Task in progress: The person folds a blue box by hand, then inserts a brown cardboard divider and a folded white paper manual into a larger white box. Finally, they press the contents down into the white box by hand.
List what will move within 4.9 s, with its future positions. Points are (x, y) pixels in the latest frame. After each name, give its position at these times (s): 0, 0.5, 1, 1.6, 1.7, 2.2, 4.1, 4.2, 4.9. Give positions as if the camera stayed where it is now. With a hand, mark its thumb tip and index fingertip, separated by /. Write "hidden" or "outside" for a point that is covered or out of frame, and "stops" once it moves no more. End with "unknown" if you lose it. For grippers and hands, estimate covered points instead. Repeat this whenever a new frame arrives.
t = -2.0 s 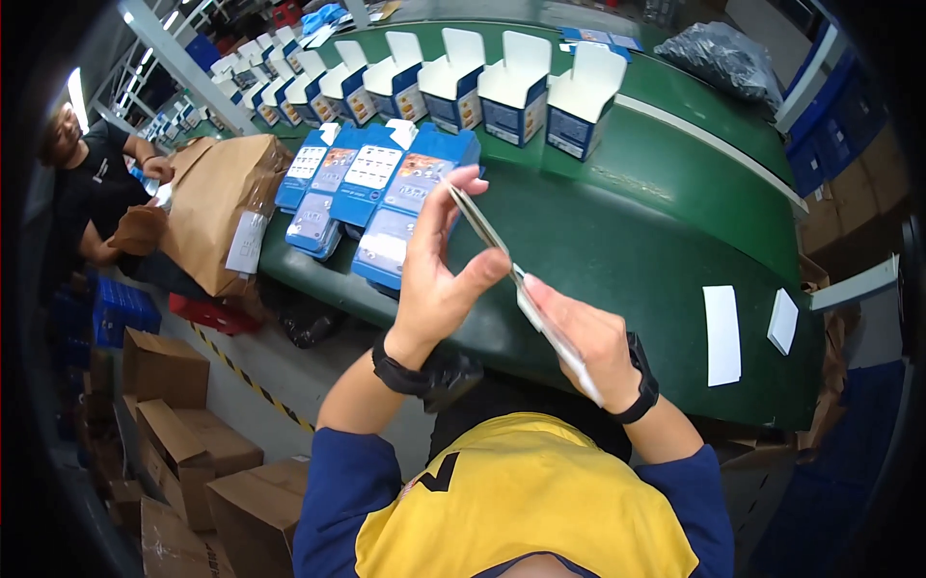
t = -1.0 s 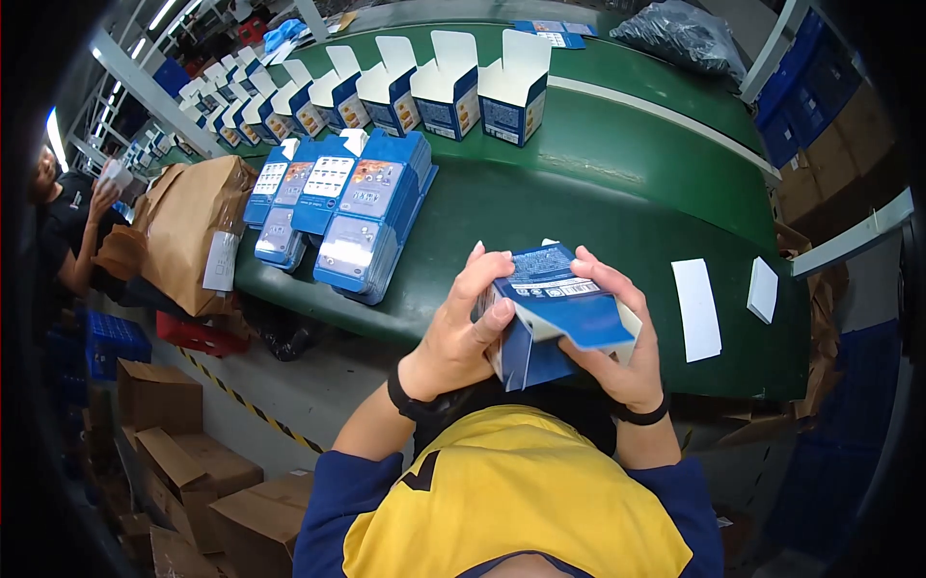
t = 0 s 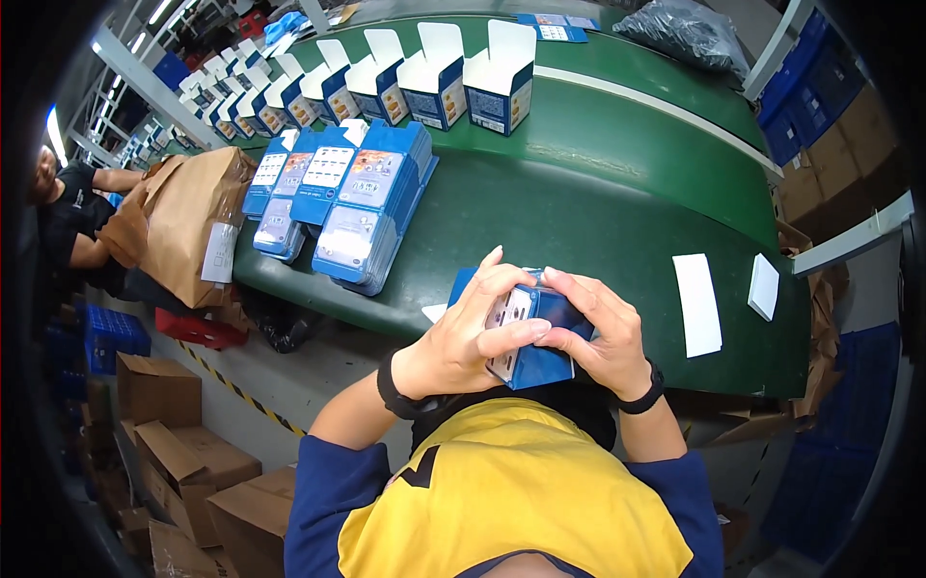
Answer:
blue product box with white interior: (532, 332) (527, 337) (530, 308) (539, 82) (541, 87) (521, 85) stops
blue product box with white interior: (353, 197) (353, 197) (353, 197) (353, 197) (357, 194) (382, 212) (605, 307) (602, 307) (589, 326)
left hand: (530, 363)/(549, 328) (534, 375)/(542, 313) (554, 359)/(525, 234) (355, 207)/(321, 137) (356, 208)/(324, 139) (363, 192)/(335, 124) (553, 330)/(571, 301) (554, 335)/(578, 313) (563, 363)/(575, 326)
right hand: (537, 340)/(551, 270) (549, 371)/(549, 274) (647, 325)/(619, 203) (556, 127)/(600, 59) (553, 124)/(594, 66) (475, 235)/(514, 198) (602, 352)/(635, 252) (601, 331)/(638, 247) (582, 388)/(581, 311)

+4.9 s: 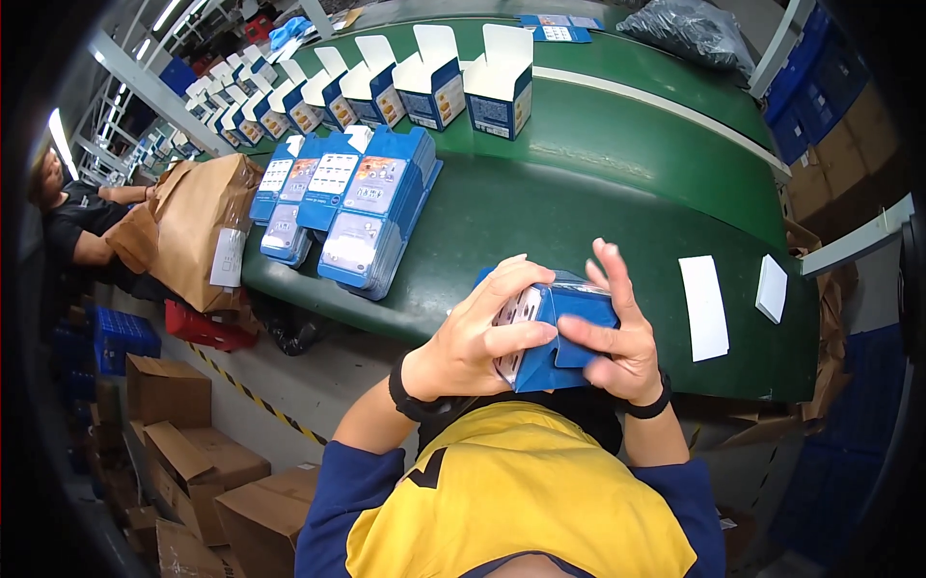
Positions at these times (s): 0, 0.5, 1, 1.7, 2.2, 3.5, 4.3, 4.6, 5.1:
blue product box with white interior: (550, 332) (551, 343) (592, 313) (556, 98) (492, 86) stops
blue product box with white interior: (356, 201) (356, 201) (356, 201) (365, 199) (404, 202) (524, 351) (516, 356) (509, 366) (514, 385)
left hand: (548, 367)/(556, 330) (552, 393)/(569, 330) (564, 346)/(560, 248) (372, 199)/(329, 140) (380, 183)/(341, 127) (549, 358)/(562, 325) (534, 385)/(543, 355) (530, 383)/(550, 344) (534, 395)/(560, 336)
right hand: (565, 394)/(563, 315) (577, 337)/(569, 274) (705, 282)/(636, 201) (561, 128)/(595, 81) (484, 205)/(485, 194) (592, 330)/(645, 248) (550, 372)/(559, 299) (540, 354)/(544, 290) (551, 379)/(549, 316)

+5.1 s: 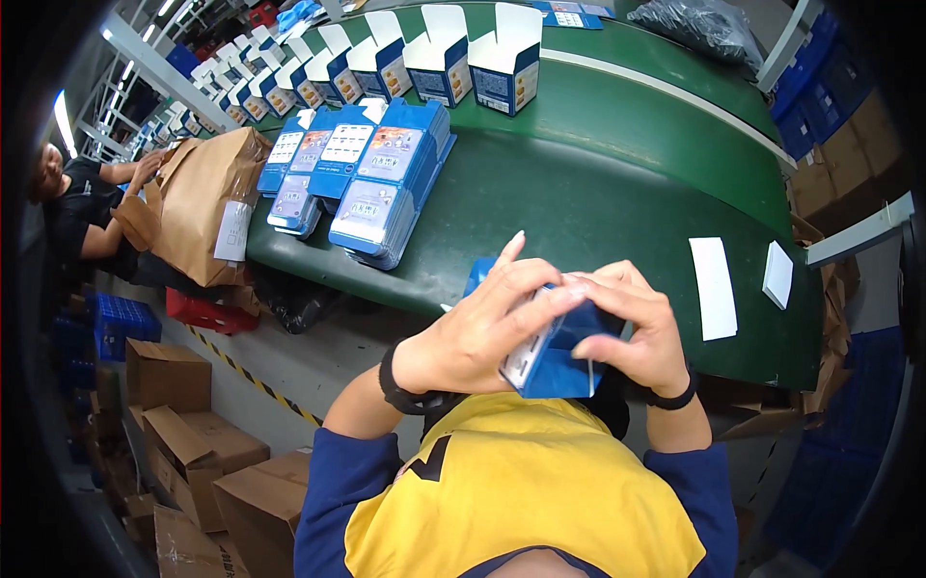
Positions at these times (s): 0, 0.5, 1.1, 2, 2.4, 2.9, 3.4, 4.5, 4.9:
blue product box with white interior: (547, 335) (548, 333) (571, 321) (571, 191) (579, 181) stops
white and brown cardboard divider: (713, 288) (713, 288) (713, 288) (713, 288) (713, 280) (678, 291) (620, 305) (677, 305) (666, 301)
left hand: (552, 361)/(583, 295) (552, 357)/(587, 298) (574, 350)/(553, 247) (534, 255)/(544, 208) (548, 244)/(547, 204) (627, 297)/(621, 236) (594, 304)/(582, 309) (600, 305)/(622, 272) (603, 306)/(627, 277)
right hand: (570, 344)/(569, 279) (570, 339)/(567, 274) (671, 279)/(627, 200) (577, 260)/(632, 182) (690, 315)/(719, 294) (709, 322)/(702, 313) (616, 314)/(633, 275) (758, 275)/(784, 266) (783, 279)/(785, 274)

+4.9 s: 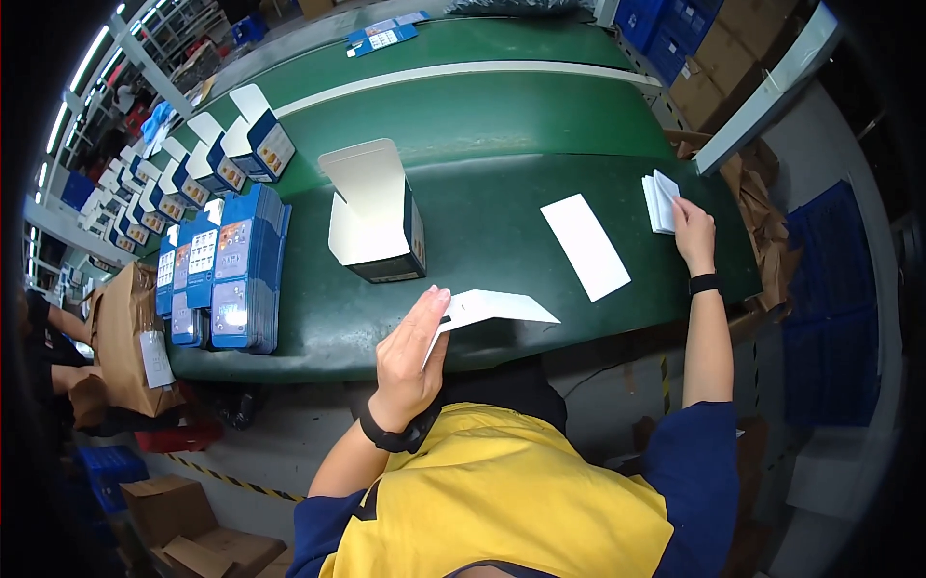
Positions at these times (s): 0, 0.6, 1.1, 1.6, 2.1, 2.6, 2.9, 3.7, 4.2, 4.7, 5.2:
blue product box with white interior: (375, 220) (375, 220) (375, 220) (375, 220) (375, 220) (375, 220) (375, 220) (396, 228) (392, 250) (392, 248) (390, 258)
white and brown cardboard divider: (485, 308) (472, 309) (475, 315) (457, 310) (424, 354) (406, 348) (375, 298) (397, 198) (392, 226) (396, 232) (399, 233)
folded white paper manual: (666, 199) (659, 228) (510, 342) (497, 325) (455, 357) (458, 365) hidden hidden hidden hidden hidden
left hand: (443, 327)/(446, 294) (442, 319)/(445, 284) (473, 343)/(471, 308) (439, 346)/(448, 327) (446, 372)/(462, 376) (426, 356)/(450, 358) (391, 299)/(354, 259) (420, 282)/(344, 197) (415, 300)/(365, 211) (417, 302)/(371, 212) (416, 307)/(371, 223)
right hand: (673, 206)/(675, 199) (690, 230)/(684, 228) (535, 311)/(527, 307) (534, 330)/(537, 298) (478, 347)/(439, 302) (460, 345)/(442, 322) (456, 282)/(375, 229) (468, 200)/(403, 178) (446, 229)/(390, 214) (449, 221)/(388, 200) (449, 217)/(398, 195)

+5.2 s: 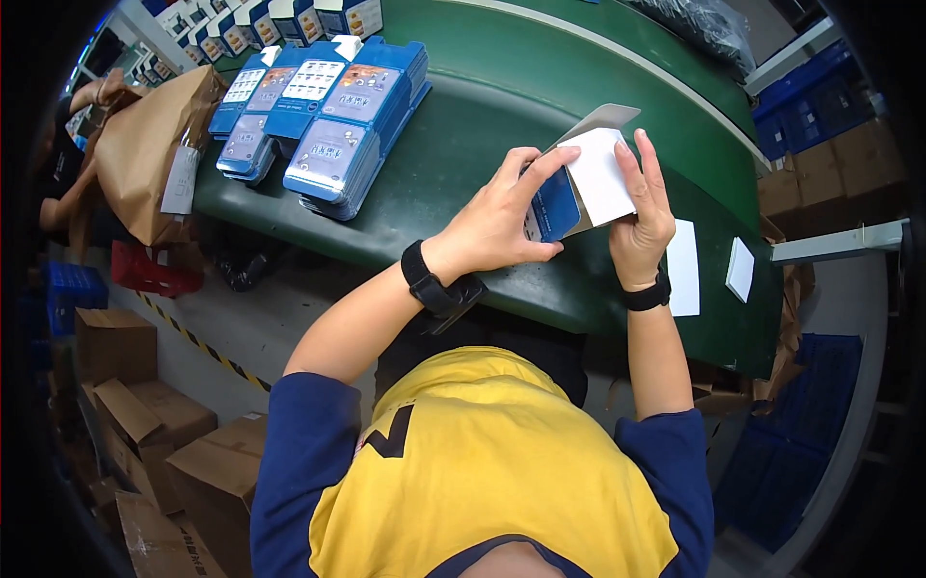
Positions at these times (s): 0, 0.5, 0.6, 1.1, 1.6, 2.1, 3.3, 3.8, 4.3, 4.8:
blue product box with white interior: (567, 191) (567, 185) (559, 187) (545, 193) (560, 193) (566, 192) (573, 189) (577, 193) (584, 201) (585, 201)
white and brown cardboard divider: (600, 176) (618, 159) (607, 165) (578, 181) (572, 187) (566, 195) (559, 201) (555, 215) (557, 222) (563, 224)
left hand: (552, 246)/(576, 151) (550, 255)/(563, 153) (549, 252)/(554, 155) (544, 245)/(524, 171) (548, 243)/(554, 160) (540, 245)/(551, 160) (535, 254)/(551, 186) (538, 256)/(571, 176) (537, 254)/(570, 173) (540, 254)/(573, 167)
right hand: (623, 186)/(615, 144) (628, 172)/(638, 130) (619, 178)/(623, 139) (602, 205)/(564, 170) (584, 228)/(554, 197) (595, 237)/(565, 209) (585, 239)/(568, 188) (578, 248)/(558, 255) (584, 234)/(567, 237) (598, 224)/(578, 223)

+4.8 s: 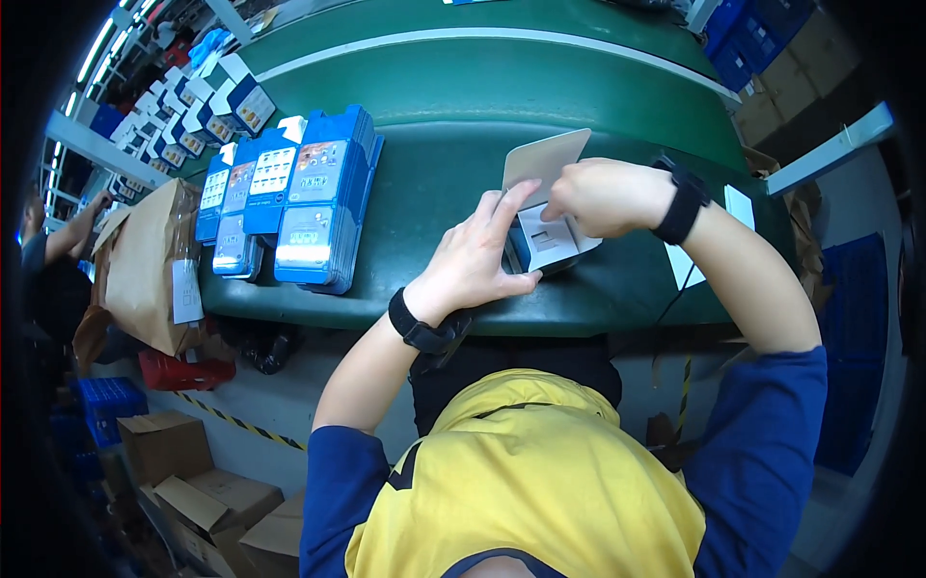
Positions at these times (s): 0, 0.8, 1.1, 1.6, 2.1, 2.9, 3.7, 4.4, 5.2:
blue product box with white interior: (546, 220) (531, 187) (525, 39) (500, 33) stops
blue product box with white interior: (299, 188) (299, 188) (299, 188) (307, 193) (371, 192) (580, 255) (572, 283) (540, 311) (569, 321)
white and brown cardboard divider: (546, 237) (537, 229) (533, 58) hidden hidden hidden hidden hidden hidden
left hand: (530, 273)/(535, 182) (518, 270)/(470, 165) (347, 223)/(303, 185) (299, 215)/(251, 159) (314, 242)/(259, 200) (564, 395)/(562, 238) (541, 330)/(570, 318) (539, 339)/(538, 310) (564, 330)/(509, 252)
right hand: (578, 226)/(560, 231) (573, 259)/(573, 157) (550, 86)/(567, 35) (473, 142)/(505, 97) (438, 223)/(430, 186) (538, 307)/(587, 182) (580, 324)/(606, 177) (568, 345)/(564, 262) (705, 321)/(600, 176)

